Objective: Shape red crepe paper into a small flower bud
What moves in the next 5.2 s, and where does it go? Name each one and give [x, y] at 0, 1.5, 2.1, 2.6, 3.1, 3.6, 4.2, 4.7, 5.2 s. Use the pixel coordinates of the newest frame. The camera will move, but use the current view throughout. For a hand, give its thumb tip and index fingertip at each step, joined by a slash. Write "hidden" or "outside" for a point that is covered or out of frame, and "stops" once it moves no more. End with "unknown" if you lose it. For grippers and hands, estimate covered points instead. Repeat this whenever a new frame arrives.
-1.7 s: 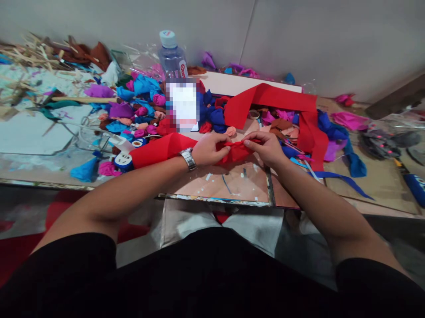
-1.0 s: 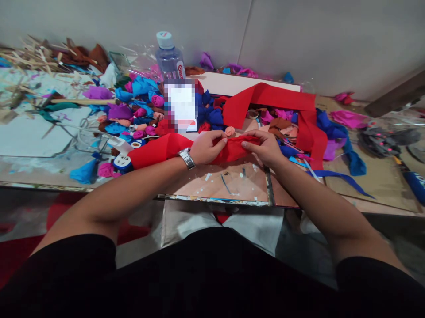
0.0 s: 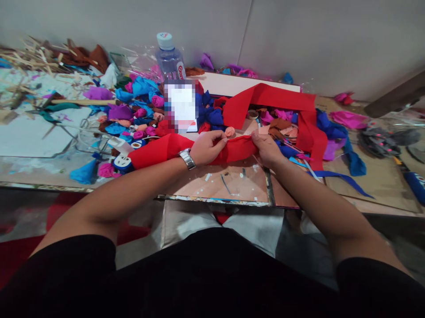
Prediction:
left hand: [227, 139]/[223, 146] [236, 150]/[232, 152] [232, 148]/[228, 154] [234, 146]/[224, 155] [235, 141]/[220, 153] [238, 149]/[228, 154] [233, 140]/[228, 142] [231, 134]/[219, 147] [231, 136]/[222, 146]
right hand: [251, 133]/[241, 145] [242, 144]/[241, 150] [239, 147]/[236, 145] [247, 137]/[245, 142] [250, 134]/[248, 140] [240, 145]/[239, 145] [257, 128]/[252, 139] [252, 130]/[248, 138] [258, 125]/[255, 126]

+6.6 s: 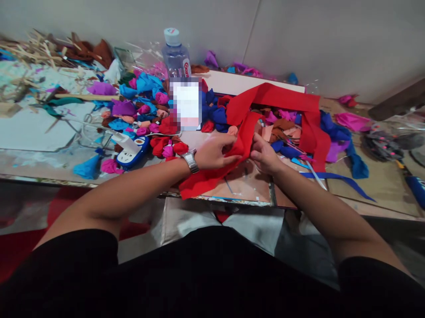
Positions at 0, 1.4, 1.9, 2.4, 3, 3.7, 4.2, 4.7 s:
long red crepe paper strip: [238, 152] [205, 125] [128, 102] [167, 142] [146, 126] [166, 135] [206, 129] [176, 129]
left hand: [244, 158]/[230, 153] [173, 85]/[170, 77] unknown
right hand: [250, 155]/[243, 142] [241, 159]/[232, 150] [236, 160]/[235, 158] [237, 165]/[236, 163] [240, 155]/[238, 143] [259, 136]/[258, 136] [284, 110]/[282, 115] [250, 137]/[249, 137]

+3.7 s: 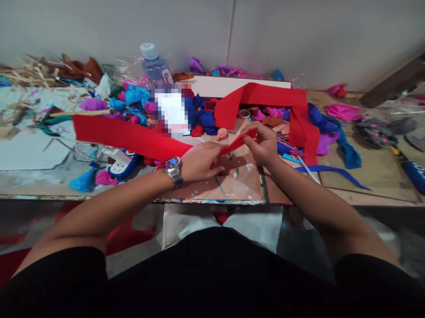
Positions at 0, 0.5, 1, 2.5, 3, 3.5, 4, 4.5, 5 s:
long red crepe paper strip: [153, 144] [195, 133] [164, 137] [166, 142] [166, 144] stops
right hand: [242, 136]/[243, 136] [267, 108]/[267, 113] [238, 137]/[238, 137] [224, 153]/[225, 154] [225, 148]/[227, 149] [225, 146]/[230, 148] [225, 149]/[225, 148] stops

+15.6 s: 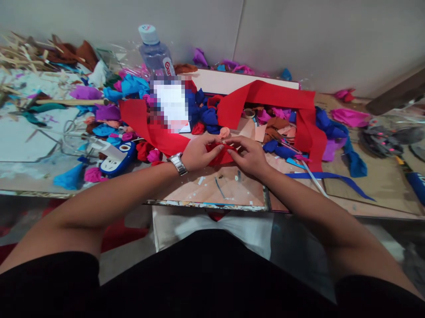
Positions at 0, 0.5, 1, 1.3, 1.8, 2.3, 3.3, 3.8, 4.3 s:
right hand: [229, 151]/[224, 143] [230, 150]/[225, 149] [229, 150]/[225, 149] [229, 149]/[226, 149] [229, 149]/[227, 148] [228, 148]/[228, 151] stops

